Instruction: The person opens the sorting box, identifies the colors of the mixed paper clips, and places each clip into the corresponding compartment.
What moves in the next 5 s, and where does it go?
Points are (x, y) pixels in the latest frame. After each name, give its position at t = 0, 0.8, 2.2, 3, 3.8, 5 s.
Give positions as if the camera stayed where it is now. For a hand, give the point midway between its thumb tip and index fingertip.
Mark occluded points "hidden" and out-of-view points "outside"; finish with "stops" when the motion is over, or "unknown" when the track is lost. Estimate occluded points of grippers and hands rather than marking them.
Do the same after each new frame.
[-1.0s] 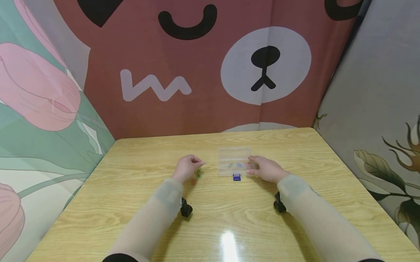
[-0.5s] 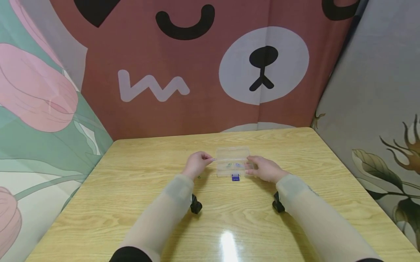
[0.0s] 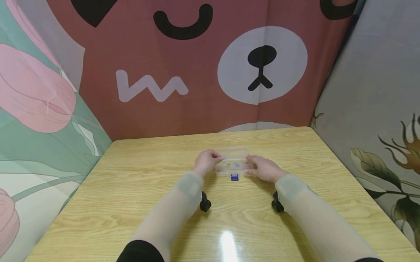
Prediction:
blue paper clip: (226, 159) (236, 158) (239, 161) stops
left hand: (224, 159) (236, 159) (240, 162) (221, 159) (198, 165) (189, 175)

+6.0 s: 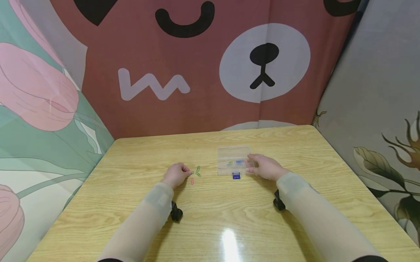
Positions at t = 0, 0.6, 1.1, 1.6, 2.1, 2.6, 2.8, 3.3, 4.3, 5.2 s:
green paper clip: (192, 172) (197, 162) (207, 160) (217, 158) (223, 157) (228, 158) (229, 158) (231, 159) (230, 163) (230, 163)
left hand: (191, 174) (196, 164) (207, 161) (215, 158) (221, 157) (227, 157) (228, 157) (231, 159) (231, 160) (213, 159)

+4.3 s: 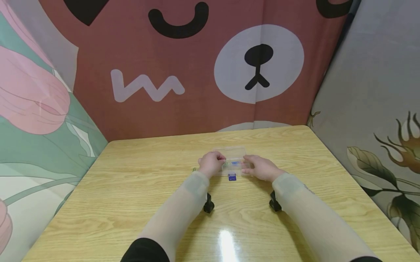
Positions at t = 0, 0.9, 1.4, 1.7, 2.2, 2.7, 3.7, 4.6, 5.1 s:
red paper clip: (188, 183) (188, 183) (188, 183) (188, 183) (188, 183) (188, 183) (190, 181) (203, 168) (218, 163)
left hand: (227, 161) (209, 161) (197, 163) (193, 167) (187, 177) (191, 183) (189, 181) (204, 169) (218, 164)

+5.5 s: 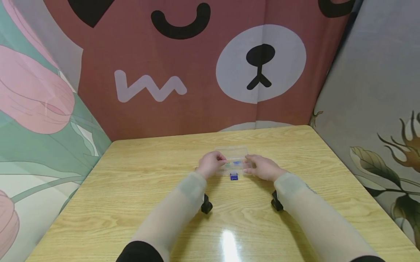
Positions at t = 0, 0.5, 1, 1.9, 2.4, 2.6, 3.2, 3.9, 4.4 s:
red paper clip: (228, 161) (233, 159) (237, 159) (243, 161) stops
left hand: (227, 162) (235, 160) (239, 160) (244, 161) (247, 163) (247, 163) (247, 163) (233, 160) (214, 160)

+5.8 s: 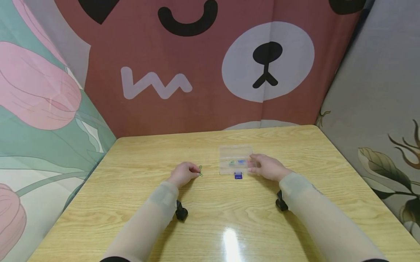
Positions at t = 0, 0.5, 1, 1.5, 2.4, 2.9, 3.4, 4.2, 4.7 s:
green paper clip: (200, 174) (201, 174) (201, 173) (202, 172) (215, 163) (228, 158) (232, 157) (232, 159) (233, 161)
left hand: (201, 174) (201, 175) (200, 175) (201, 172) (214, 163) (227, 158) (231, 156) stops

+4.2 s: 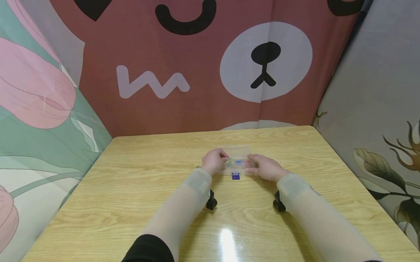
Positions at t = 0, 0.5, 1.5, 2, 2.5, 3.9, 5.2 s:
green paper clip: (198, 167) (198, 167) hidden hidden hidden (197, 168) (207, 161)
left hand: (230, 158) (231, 159) (224, 158) (208, 158) (199, 161) (198, 169) (207, 161)

